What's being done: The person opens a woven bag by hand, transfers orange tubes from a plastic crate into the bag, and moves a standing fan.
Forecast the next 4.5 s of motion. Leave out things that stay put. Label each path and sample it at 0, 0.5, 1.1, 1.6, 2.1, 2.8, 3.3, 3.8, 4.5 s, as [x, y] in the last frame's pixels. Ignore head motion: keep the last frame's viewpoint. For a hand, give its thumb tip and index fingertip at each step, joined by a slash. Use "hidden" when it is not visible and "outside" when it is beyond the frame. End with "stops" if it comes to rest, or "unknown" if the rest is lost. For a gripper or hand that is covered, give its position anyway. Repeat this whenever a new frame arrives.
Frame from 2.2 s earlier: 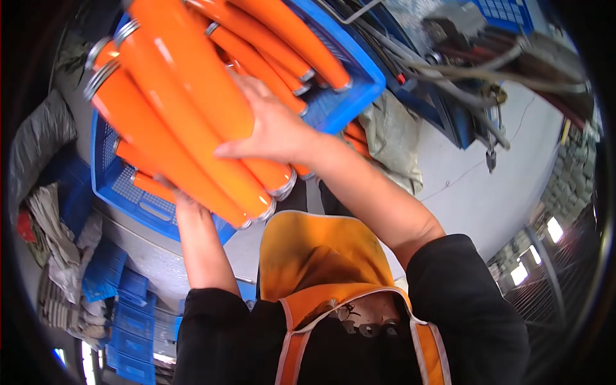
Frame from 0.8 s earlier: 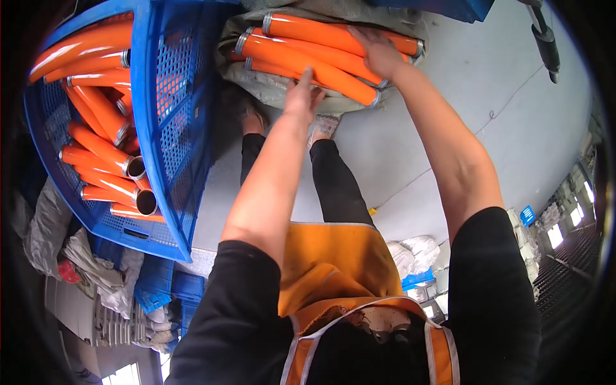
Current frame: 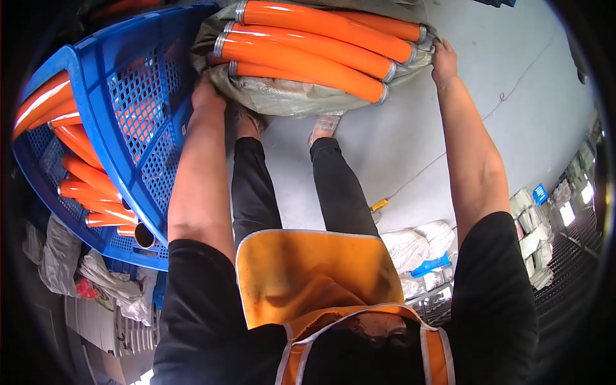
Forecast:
gray-green woven bag: [303, 85] [350, 91] [371, 84] [337, 72] [339, 4] [153, 58] hidden hidden [264, 43]
bunch of orange tubes: [313, 50] [313, 50] [313, 50] [345, 41] [327, 51] [351, 45] stops
single orange tube: [123, 6] [123, 6] [123, 6] [123, 6] [123, 6] [123, 6] hidden hidden [403, 91]
left hand: [212, 72]/[206, 74] [162, 118]/[165, 102] [234, 60]/[220, 33] [248, 24]/[241, 23] [178, 28]/[181, 25] [242, 95]/[229, 79] [238, 157]/[232, 145] [229, 132]/[225, 123] [201, 90]/[202, 79]
right hand: [435, 39]/[432, 34] [482, 82]/[481, 75] [449, 74]/[459, 56] [395, 45]/[403, 25] [386, 67]/[387, 39] [207, 2]/outside outside outside [476, 162]/[469, 150]

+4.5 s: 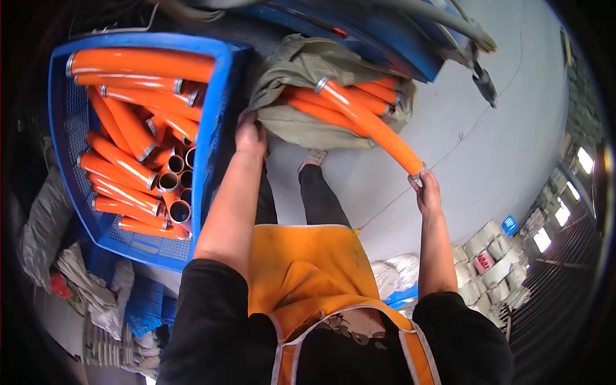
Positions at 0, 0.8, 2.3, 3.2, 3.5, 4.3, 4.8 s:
gray-green woven bag: [322, 96] [333, 101] [262, 187] [210, 220] stops
single orange tube: [375, 127] [335, 107] hidden hidden hidden hidden hidden
bunch of orange tubes: hidden hidden [106, 216] [109, 206] [119, 195] stops
left hand: [254, 111]/[252, 104] [267, 101]/[261, 96] [182, 244]/[163, 237] [144, 220]/[126, 229] [124, 213]/[125, 221] [119, 215]/[123, 206] [116, 218]/[126, 200]
right hand: [422, 169]/[417, 163] [407, 114]/[406, 114] [233, 214]/[214, 195] [85, 263]/[74, 258] [109, 183]/[106, 153] [121, 200]/[115, 171] [106, 207]/[111, 168]

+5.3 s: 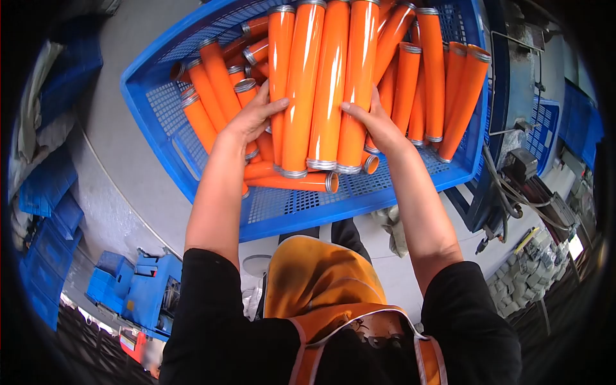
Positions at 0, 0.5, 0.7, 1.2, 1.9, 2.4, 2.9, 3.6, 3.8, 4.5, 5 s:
gray-green woven bag: [393, 229] [393, 229] [393, 229] [393, 229] [393, 229] [393, 229] [393, 229] [418, 202] [416, 200] [405, 196] [424, 202]
bunch of orange tubes: [322, 87] [366, 83] [380, 96] [449, 210] [398, 267] [441, 228] [439, 208] stops
left hand: [294, 100]/[284, 76] [337, 95]/[325, 72] [341, 97]/[337, 84] [380, 246]/[363, 203] [377, 255]/[364, 256] [424, 224]/[419, 215] [420, 204]/[410, 198] [402, 189]/[398, 186] [400, 196]/[399, 195] [427, 167]/[420, 151] [418, 157]/[416, 150]
right hand: [342, 104]/[358, 78] [380, 104]/[381, 85] [386, 120]/[386, 95] [422, 283]/[447, 218] [394, 269]/[384, 259] [437, 229]/[436, 210] [432, 221]/[441, 216] [428, 223]/[424, 219] [419, 222]/[418, 219] [437, 228]/[439, 226] [448, 208]/[448, 205]

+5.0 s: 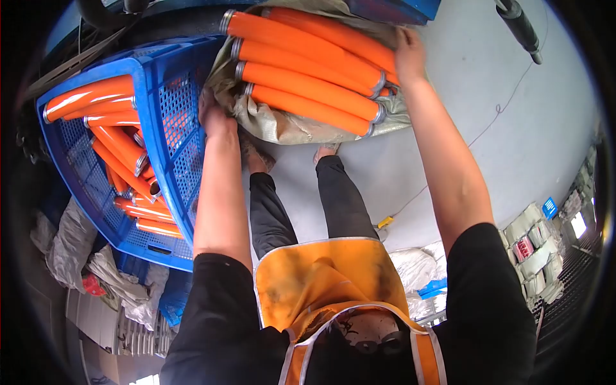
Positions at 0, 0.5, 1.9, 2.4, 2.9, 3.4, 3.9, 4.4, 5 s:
gray-green woven bag: [313, 85] [306, 75] [341, 96] [338, 108] [312, 104] [222, 183] stops
bunch of orange tubes: hidden hidden hidden hidden hidden [93, 152] [102, 145] [114, 130] [97, 150]
left hand: [207, 86]/[213, 77] [186, 97]/[188, 83] [211, 111]/[231, 96] [194, 116]/[211, 98] [211, 172]/[207, 156] [125, 184]/[119, 184] [113, 170]/[118, 166] [114, 155]/[116, 144] [99, 164]/[100, 155]
right hand: [395, 30]/[395, 28] [428, 40]/[426, 34] [481, 129]/[470, 121] [463, 129]/[484, 106] [410, 76]/[407, 64] [101, 143]/[79, 122] [101, 143]/[91, 119] [116, 106]/[116, 77] [89, 152]/[99, 127]

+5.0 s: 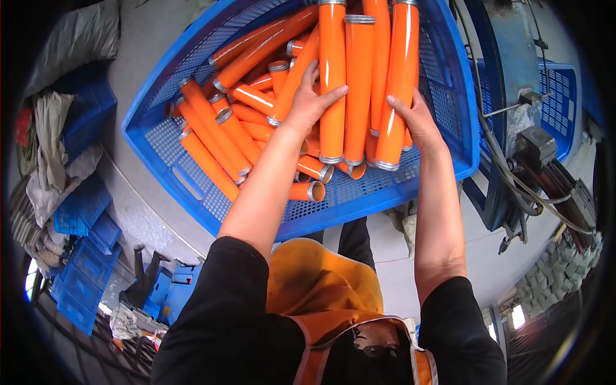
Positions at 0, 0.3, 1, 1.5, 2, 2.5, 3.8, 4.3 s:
gray-green woven bag: [404, 223] [404, 223] [404, 223] [404, 223] [404, 223] [404, 223] [429, 200] [439, 215]
bunch of orange tubes: [366, 85] [372, 86] [381, 114] [508, 303] [435, 302] [471, 269] [457, 233] [466, 241]
left hand: [346, 90]/[317, 60] [360, 91]/[342, 68] [341, 105]/[353, 102] [326, 262]/[340, 189] [399, 279]/[393, 276] [447, 240]/[445, 236] [422, 207]/[412, 206] [426, 214]/[423, 213]
right hand: [391, 95]/[394, 83] [380, 105]/[391, 79] [393, 110]/[382, 96] [390, 297]/[441, 226] [414, 300]/[413, 282] [466, 255]/[459, 235] [455, 239]/[452, 237] [466, 255]/[462, 251]

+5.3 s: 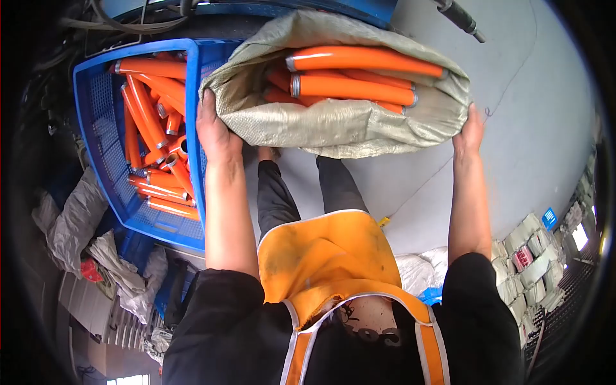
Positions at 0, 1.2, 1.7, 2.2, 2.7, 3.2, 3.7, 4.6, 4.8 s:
gray-green woven bag: [337, 91] [348, 112] [332, 114] [333, 108] [350, 109] [344, 97] [335, 103] [348, 102] [354, 115]
left hand: [207, 90]/[219, 74] [200, 115]/[227, 96] [221, 125]/[223, 113] [248, 112]/[233, 86] [311, 55]/[313, 59] [322, 53]/[311, 22] [304, 59]/[302, 50] [283, 78]/[273, 62] [264, 168]/[253, 138]
right hand: [465, 99]/[457, 94] [479, 167]/[466, 155] [399, 153]/[403, 114] [399, 135]/[397, 116] [434, 85]/[442, 70] [430, 70]/[421, 68] [403, 133]/[436, 100] [429, 120]/[431, 112] [417, 201]/[423, 192]

